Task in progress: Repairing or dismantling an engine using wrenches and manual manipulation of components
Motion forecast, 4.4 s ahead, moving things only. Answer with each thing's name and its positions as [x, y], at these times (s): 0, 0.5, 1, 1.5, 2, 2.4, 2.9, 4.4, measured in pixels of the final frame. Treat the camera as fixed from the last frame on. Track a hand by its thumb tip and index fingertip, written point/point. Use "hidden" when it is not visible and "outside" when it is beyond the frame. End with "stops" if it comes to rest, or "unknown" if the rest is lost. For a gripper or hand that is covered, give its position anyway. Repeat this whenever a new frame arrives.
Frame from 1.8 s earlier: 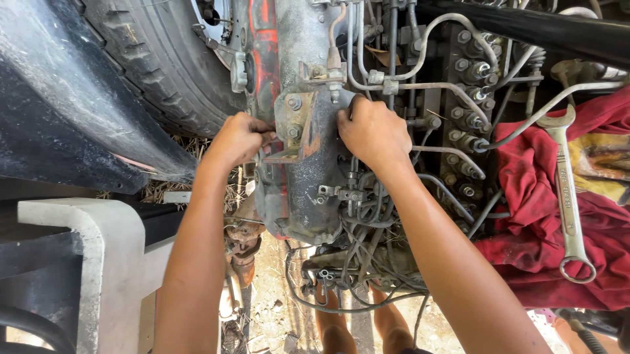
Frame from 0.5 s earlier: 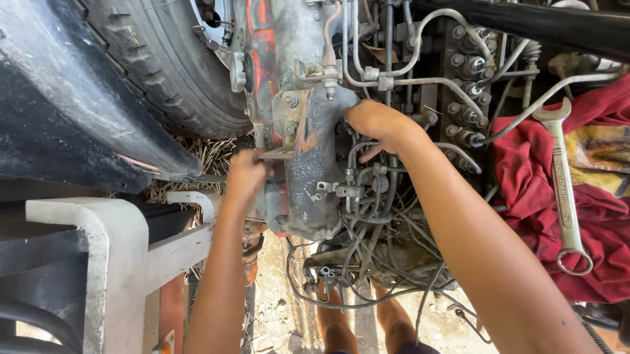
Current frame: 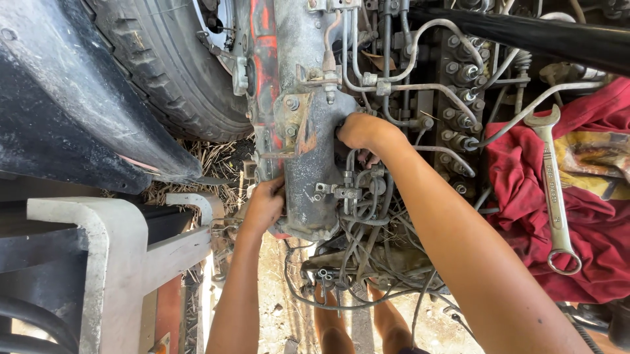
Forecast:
small silver wrench: hidden [258, 157] [260, 131] [262, 118] [263, 136] [264, 151] [266, 169] hidden
left hand: [290, 193]/[297, 183] [258, 168]/[265, 166] [258, 136]/[263, 134] [259, 123]/[263, 121] [267, 139]/[262, 143] [293, 188]/[302, 178] [263, 179]/[268, 178] [282, 191]/[293, 185]
right hand: [341, 142]/[351, 142] [352, 141]/[351, 143] [343, 145]/[350, 152] [346, 140]/[351, 148] [347, 135]/[350, 145] [348, 134]/[353, 146] [347, 135]/[351, 147] [353, 128]/[355, 136]

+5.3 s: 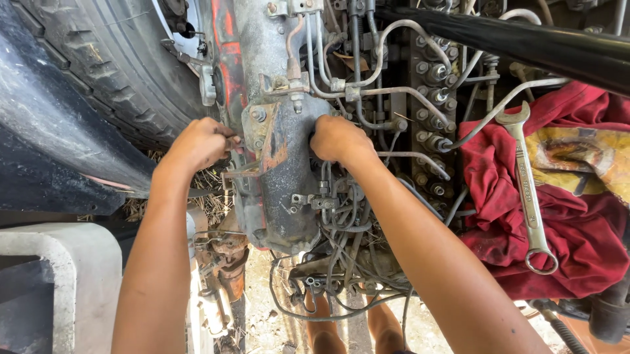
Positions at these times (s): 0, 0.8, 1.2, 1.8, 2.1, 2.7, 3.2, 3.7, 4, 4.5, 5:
small silver wrench: [236, 142] hidden hidden [252, 201] [239, 163] [234, 136] [247, 169] [259, 198] [244, 191] [236, 146] [239, 138]
left hand: [233, 146]/[237, 144] [251, 187]/[262, 201] [257, 195]/[274, 209] [247, 214]/[252, 215] [222, 169]/[228, 171] [234, 132]/[233, 143] [262, 187]/[270, 195] [261, 211]/[269, 208] [233, 209]/[249, 206] [228, 152]/[235, 157] [241, 137]/[238, 138]
right hand: [326, 141]/[329, 148] [326, 137]/[330, 142] [326, 134]/[330, 140] [327, 135]/[330, 144] [325, 130]/[331, 140] [319, 129]/[328, 136] [321, 126]/[331, 136] [321, 124]/[332, 137] [317, 122]/[333, 132] stops

